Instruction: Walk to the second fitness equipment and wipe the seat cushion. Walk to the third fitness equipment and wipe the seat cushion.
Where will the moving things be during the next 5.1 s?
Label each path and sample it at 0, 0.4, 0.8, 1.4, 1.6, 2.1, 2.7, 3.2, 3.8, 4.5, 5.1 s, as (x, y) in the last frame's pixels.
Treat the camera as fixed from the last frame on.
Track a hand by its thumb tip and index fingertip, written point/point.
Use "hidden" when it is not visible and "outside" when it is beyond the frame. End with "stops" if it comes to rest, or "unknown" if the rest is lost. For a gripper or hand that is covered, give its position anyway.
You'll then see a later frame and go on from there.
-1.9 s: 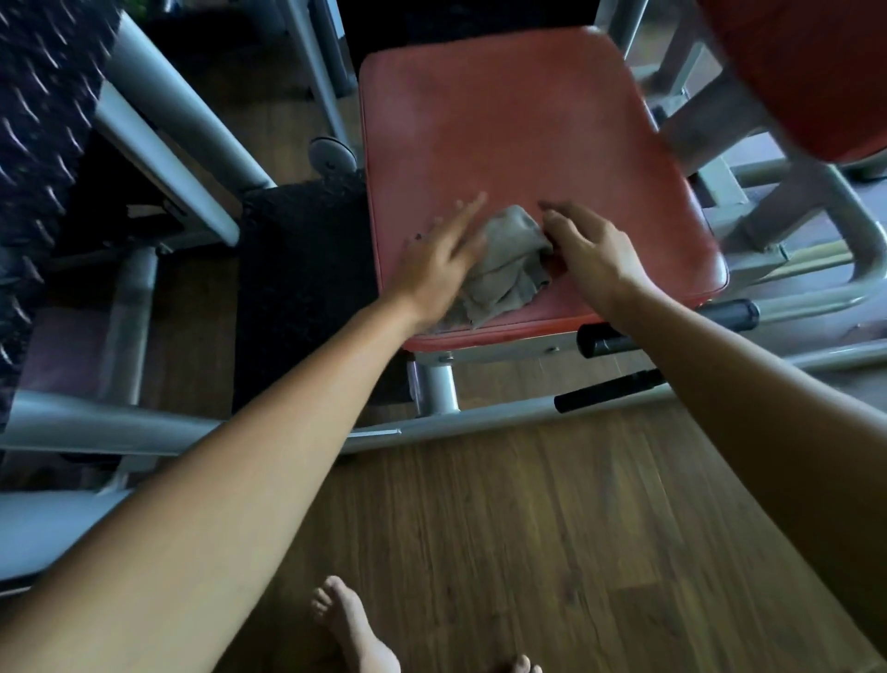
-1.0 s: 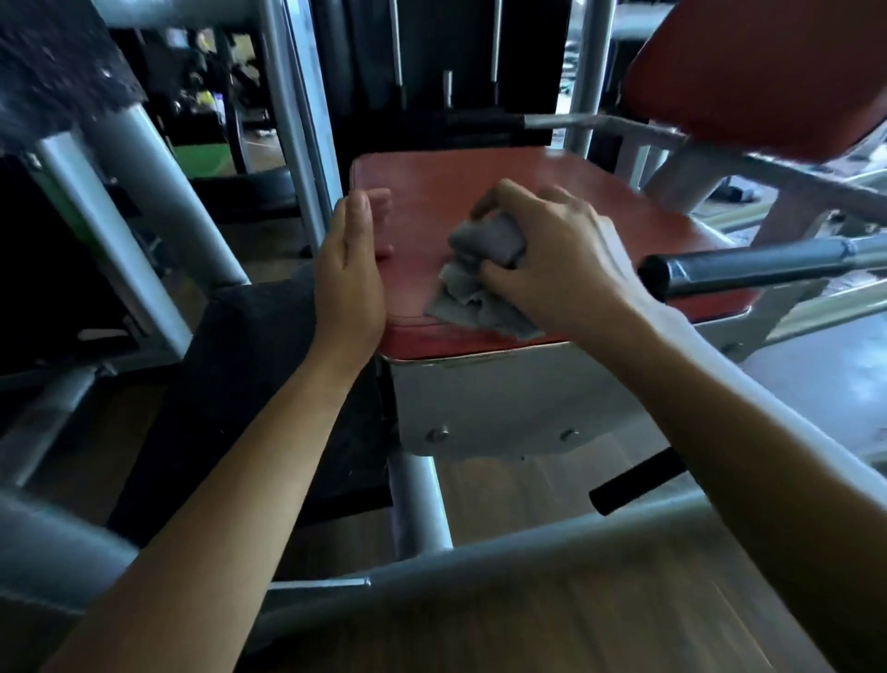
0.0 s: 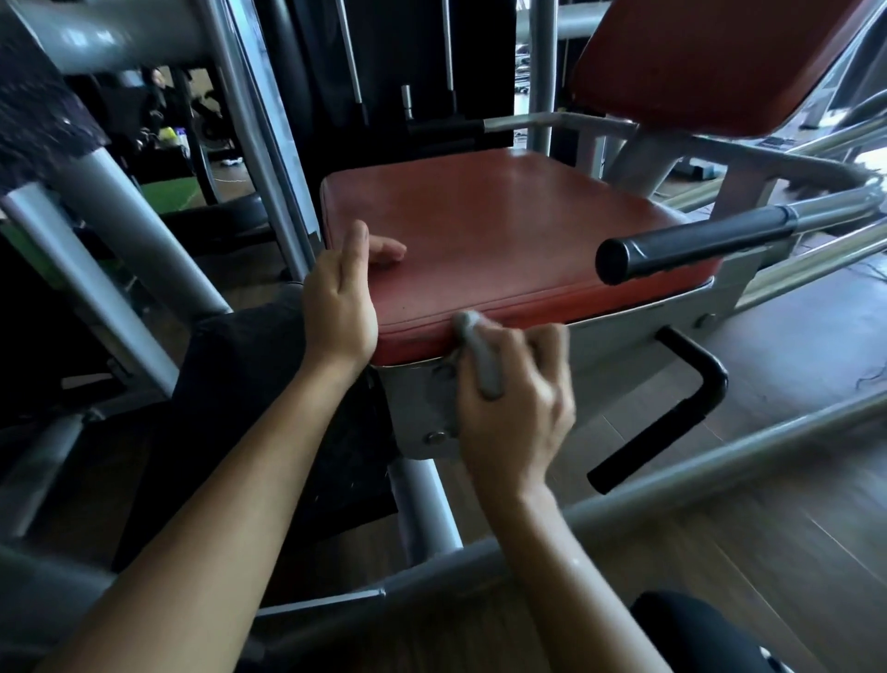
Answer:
grey cleaning cloth: (478, 361) (488, 379) (482, 366) (459, 264) (455, 273) hidden hidden hidden hidden hidden hidden
left hand: (350, 229)/(402, 254) (345, 232)/(399, 257) (362, 240)/(405, 263) (362, 280)/(387, 257) (370, 282)/(388, 262) unknown
right hand: (467, 337)/(474, 334) (479, 343)/(487, 340) (469, 329)/(480, 318) (421, 253)/(452, 224) (442, 260)/(450, 231) unknown

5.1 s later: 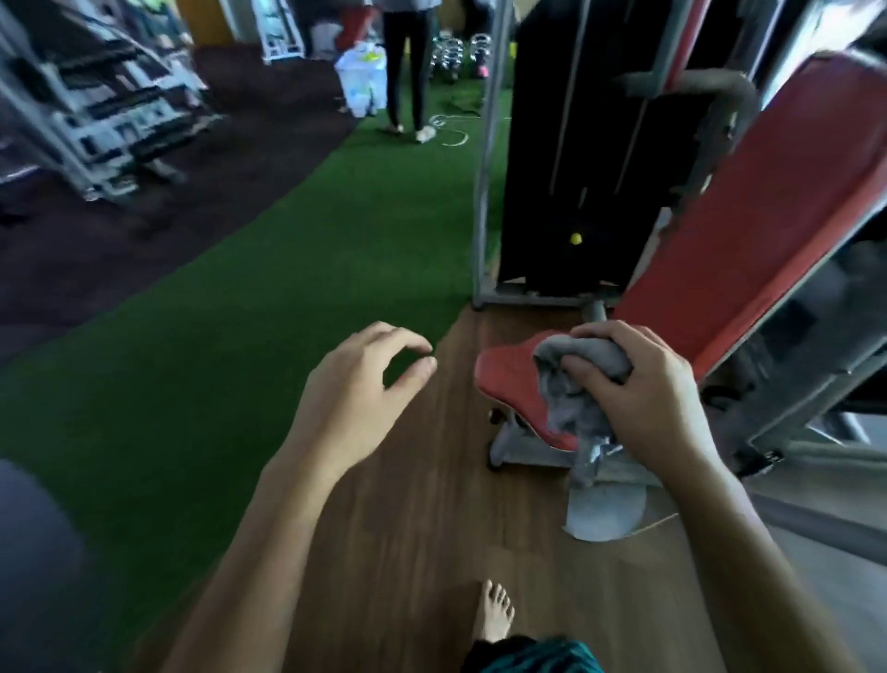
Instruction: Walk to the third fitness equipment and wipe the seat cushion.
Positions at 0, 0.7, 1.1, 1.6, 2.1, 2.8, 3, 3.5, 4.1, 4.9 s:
grey cleaning cloth: (574, 382) (534, 362) (525, 367) (529, 365) (541, 403) (567, 410) (544, 386) (560, 341) (556, 332) (567, 393)
left hand: (431, 358)/(429, 350) (490, 329)/(499, 332) (491, 345)/(504, 346) (488, 342)/(502, 345) (490, 345)/(502, 351) (519, 352)/(515, 344) (508, 345)/(506, 340) (509, 348)/(511, 344) stops
right hand: (568, 362)/(571, 337) (540, 359)/(541, 344) (522, 358)/(528, 359) (523, 360)/(526, 360) (532, 401)/(535, 399) (562, 404)/(565, 402) (537, 384)/(543, 378) (553, 337)/(556, 338) (549, 332)/(553, 332) (564, 398)/(573, 379)

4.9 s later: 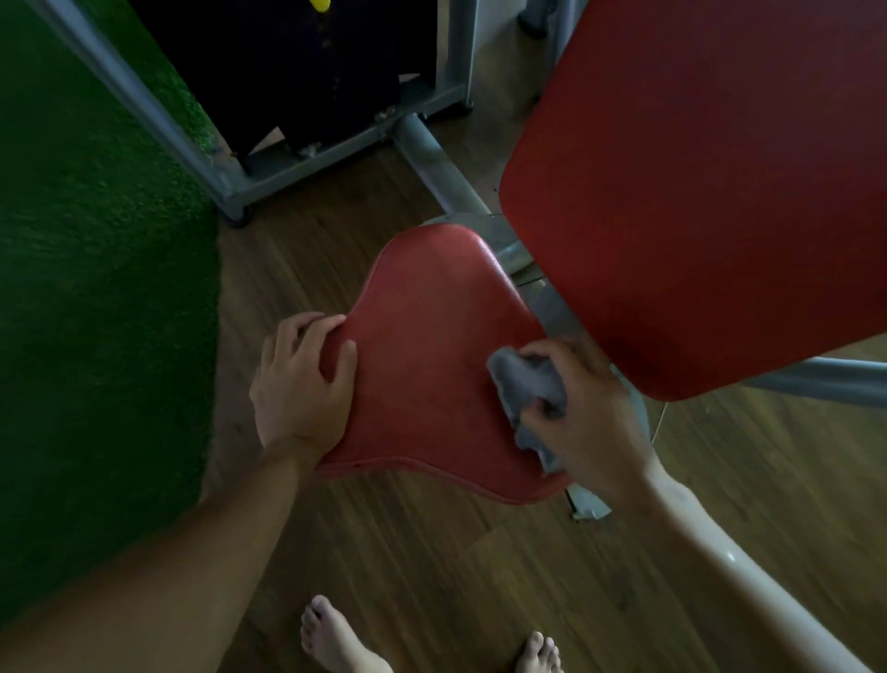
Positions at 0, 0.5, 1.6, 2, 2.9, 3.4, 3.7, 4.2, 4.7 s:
grey cleaning cloth: (527, 394) (546, 440) (545, 404) (521, 359) (476, 304) (457, 265) (470, 331) (472, 382) (467, 403)
left hand: (349, 340)/(340, 319) (400, 374)/(396, 327) (392, 349)/(387, 327) (390, 349)/(386, 328) (388, 346)/(382, 325) (388, 344)/(383, 324) (388, 346)/(384, 326) (387, 344)/(394, 331) (396, 389)/(408, 348)
right hand: (525, 406)/(521, 354) (526, 440)/(556, 399) (571, 352)/(567, 344) (542, 312)/(538, 309) (483, 282)/(502, 246) (462, 240)/(478, 215) (471, 330)/(476, 283) (466, 378)/(473, 328) (453, 391)/(455, 363)

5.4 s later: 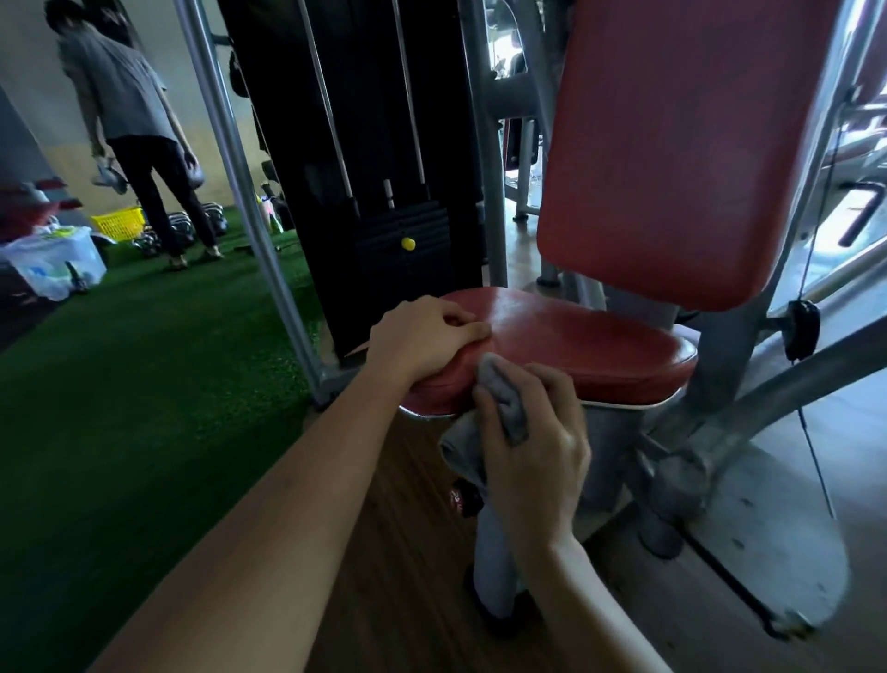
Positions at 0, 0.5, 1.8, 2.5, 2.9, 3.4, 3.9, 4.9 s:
grey cleaning cloth: (485, 420) (452, 439) (657, 415) (661, 447) (646, 450) (504, 325) (465, 326) (472, 341)
left hand: (496, 321)/(481, 318) (481, 324)/(476, 316) (489, 317)/(476, 316) (491, 316)/(484, 318) (487, 314)/(480, 315) (419, 299)/(439, 299) (393, 306)/(404, 293) (516, 313)/(488, 285)
right hand: (485, 390)/(499, 361) (448, 407)/(459, 391) (654, 389)/(667, 402) (671, 398)/(678, 408) (652, 403)/(662, 415) (493, 315)/(495, 298) (457, 298)/(463, 276) (538, 292)/(523, 287)

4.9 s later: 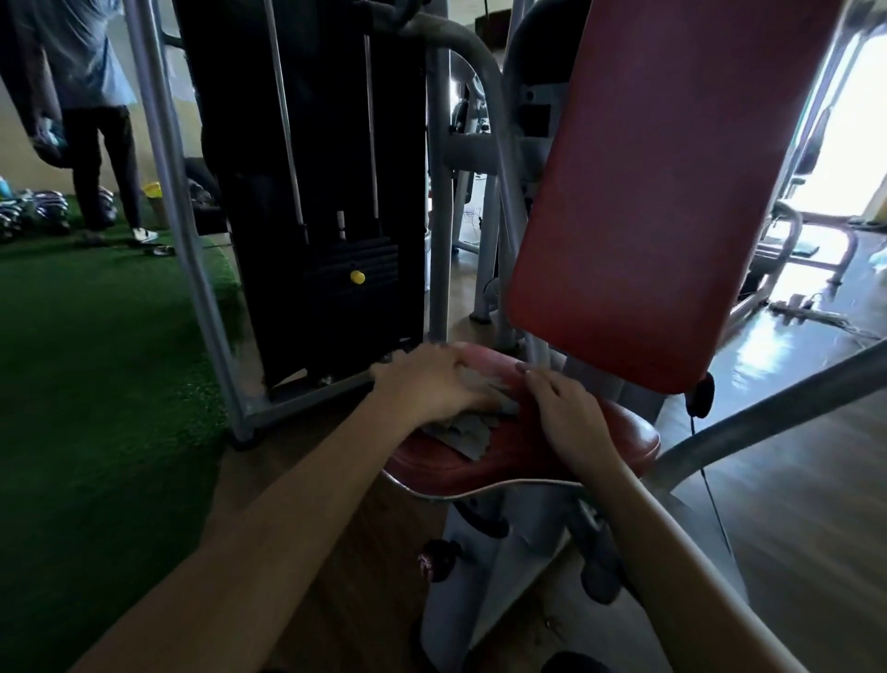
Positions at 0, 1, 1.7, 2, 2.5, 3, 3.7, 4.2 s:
grey cleaning cloth: (468, 416) (378, 366) (344, 422) (353, 440) (339, 447) (393, 422) (408, 398) (420, 378)
left hand: (520, 397)/(479, 357) (382, 337)/(386, 333) (343, 440)/(346, 423) (361, 410)/(360, 404) (345, 420)/(355, 421) (397, 406)/(406, 391) (415, 395)/(419, 386) (420, 375)/(424, 367)
right hand: (531, 372)/(513, 363) (453, 382)/(465, 380) (433, 372)/(466, 375) (434, 376)/(462, 372) (440, 383)/(461, 372) (454, 399)/(463, 377) (452, 401)/(462, 381) (428, 384)/(458, 395)

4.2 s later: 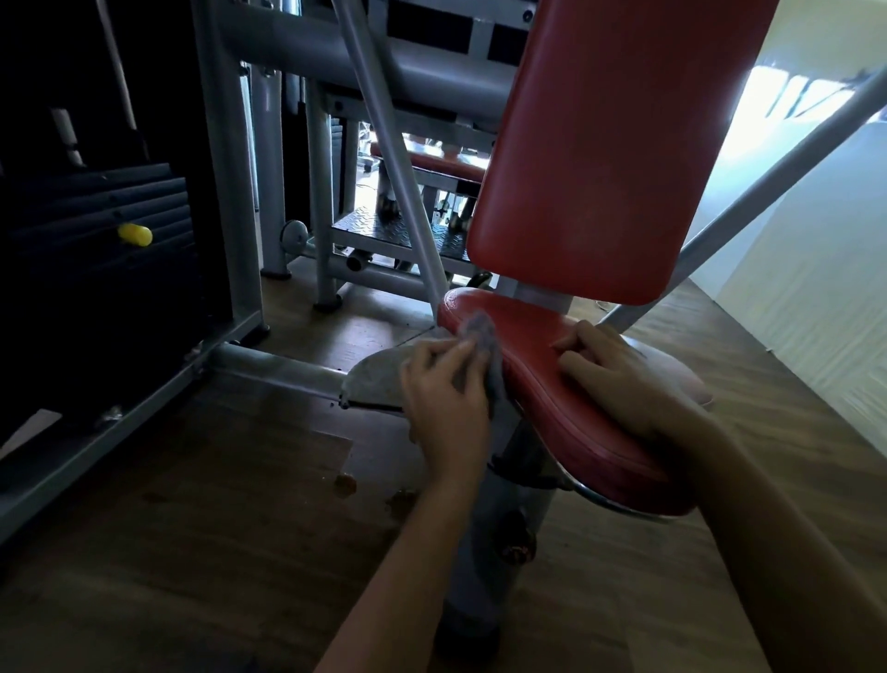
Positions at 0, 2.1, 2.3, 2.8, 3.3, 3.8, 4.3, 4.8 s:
grey cleaning cloth: (477, 355) (402, 364) (408, 358) (424, 345) (409, 368) (439, 345) (418, 352) (473, 292)
left hand: (478, 351)/(473, 340) (399, 335)/(396, 317) unknown

